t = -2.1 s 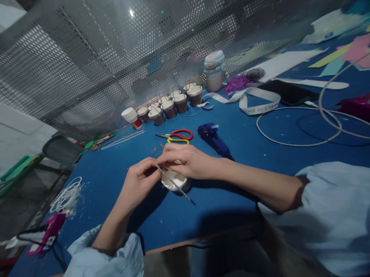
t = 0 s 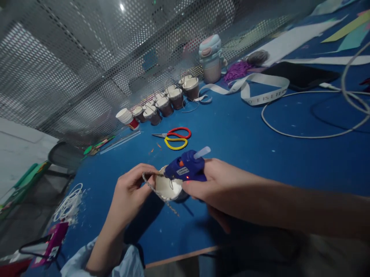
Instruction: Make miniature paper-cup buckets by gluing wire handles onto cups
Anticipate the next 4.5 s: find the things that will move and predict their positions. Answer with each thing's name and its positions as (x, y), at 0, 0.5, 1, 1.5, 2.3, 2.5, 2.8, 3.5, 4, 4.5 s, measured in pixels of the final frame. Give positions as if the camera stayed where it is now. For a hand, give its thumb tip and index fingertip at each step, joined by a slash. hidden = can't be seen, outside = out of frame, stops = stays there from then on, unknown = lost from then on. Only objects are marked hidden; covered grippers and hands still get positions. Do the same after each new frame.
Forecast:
right hand: (183, 186)/(209, 216) (180, 185)/(215, 215) (181, 185)/(213, 212) (181, 186)/(210, 212) (182, 187)/(203, 209) (183, 185)/(191, 197) (184, 188)/(193, 198) (182, 187)/(197, 201) (183, 184)/(196, 198) (182, 188)/(199, 198)

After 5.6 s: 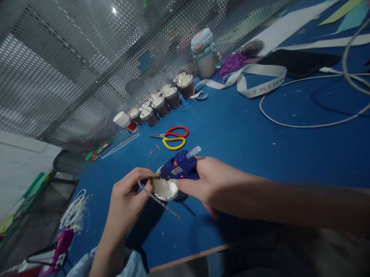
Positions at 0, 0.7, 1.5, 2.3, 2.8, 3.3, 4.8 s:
right hand: (178, 183)/(199, 202) (175, 183)/(191, 199) (176, 181)/(186, 193) (178, 184)/(182, 193) (181, 183)/(185, 192) (179, 191)/(182, 197) (178, 187)/(188, 198)

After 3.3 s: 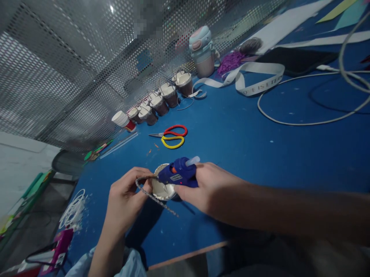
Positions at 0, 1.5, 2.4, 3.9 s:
right hand: (177, 190)/(180, 195) (176, 185)/(186, 196) (175, 181)/(181, 191) (176, 187)/(189, 198)

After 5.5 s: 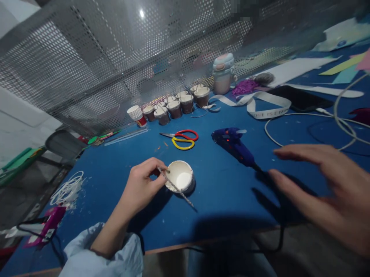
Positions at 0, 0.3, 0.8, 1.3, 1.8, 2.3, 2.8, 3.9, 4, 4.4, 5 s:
brown paper cup with white interior: (180, 177) (180, 177) (178, 176) (179, 176) (184, 173) (175, 167) (168, 161) (181, 166) (182, 167) (184, 167) (190, 170)
thin twisted wire handle: (175, 187) (174, 184) (170, 181) (172, 180) (182, 168) (170, 161) (164, 166) (190, 154) (193, 154) (193, 150) (197, 154)
left hand: (164, 173)/(169, 174) (164, 172)/(168, 173) (163, 171)/(167, 171) (166, 171)/(169, 171) (172, 184)/(175, 157) (174, 180)/(170, 157) (172, 170)/(163, 151) (184, 177)/(173, 156) (185, 177)/(175, 157) (188, 179)/(177, 158) (191, 184)/(184, 159)
right hand: (267, 170)/(267, 152) (201, 197)/(196, 171) (182, 191)/(177, 166) (182, 192)/(179, 165) (188, 187)/(183, 158) (200, 178)/(190, 155) (222, 217)/(204, 217) (193, 161)/(185, 159) (193, 161)/(185, 160) (196, 143)/(190, 140) (184, 149)/(179, 150)

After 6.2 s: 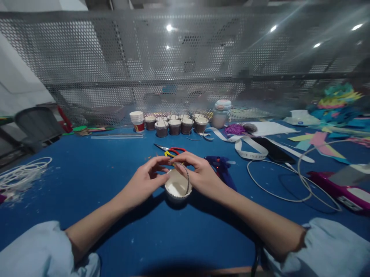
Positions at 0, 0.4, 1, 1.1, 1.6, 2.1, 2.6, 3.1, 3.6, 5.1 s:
brown paper cup with white interior: (178, 187) (176, 186) (177, 184) (176, 184) (176, 184) (177, 184) (177, 184) (174, 184) (174, 187) (170, 183)
thin twisted wire handle: (186, 171) (185, 171) (183, 168) (180, 167) (181, 166) (179, 165) (177, 165) (174, 171) stops
left hand: (171, 173)/(171, 160) (169, 166)/(169, 162) (163, 170)/(166, 171) (162, 170)/(163, 173) (166, 171)/(167, 173) (168, 170)/(168, 172) (166, 171)/(165, 174) (163, 172)/(164, 173) (164, 175)/(165, 176) (177, 201)/(168, 171)
right hand: (176, 164)/(170, 164) (189, 209)/(173, 167) (182, 196)/(176, 179) (182, 194)/(177, 179) (182, 194)/(179, 182) (183, 192)/(179, 184) (182, 194)/(177, 183) (180, 195)/(175, 182) (182, 199)/(173, 177) (177, 194)/(174, 165)

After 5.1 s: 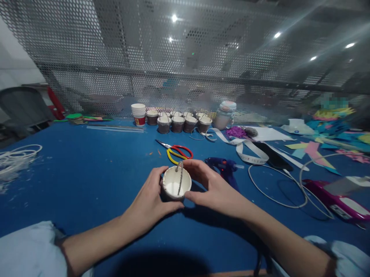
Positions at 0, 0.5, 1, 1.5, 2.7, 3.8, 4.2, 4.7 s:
blue hot glue gun: (224, 168) (224, 168) (224, 168) (224, 168) (225, 167) (219, 187) (214, 179) (214, 177)
thin twisted wire handle: (182, 173) (184, 168) (186, 164) (178, 172) (179, 171) (182, 173) (180, 172) (176, 172)
left hand: (181, 202)/(172, 170) (173, 194)/(171, 167) (178, 196)/(168, 171) (177, 199)/(169, 177) (165, 167)/(171, 167) (174, 168)/(179, 166) (178, 166)/(182, 168) (175, 170)/(178, 167)
right hand: (185, 196)/(181, 165) (184, 191)/(180, 162) (179, 196)/(178, 164) (188, 196)/(178, 165) (220, 175)/(221, 171) (205, 200)/(212, 212) (204, 192)/(210, 205) (203, 190)/(214, 207)

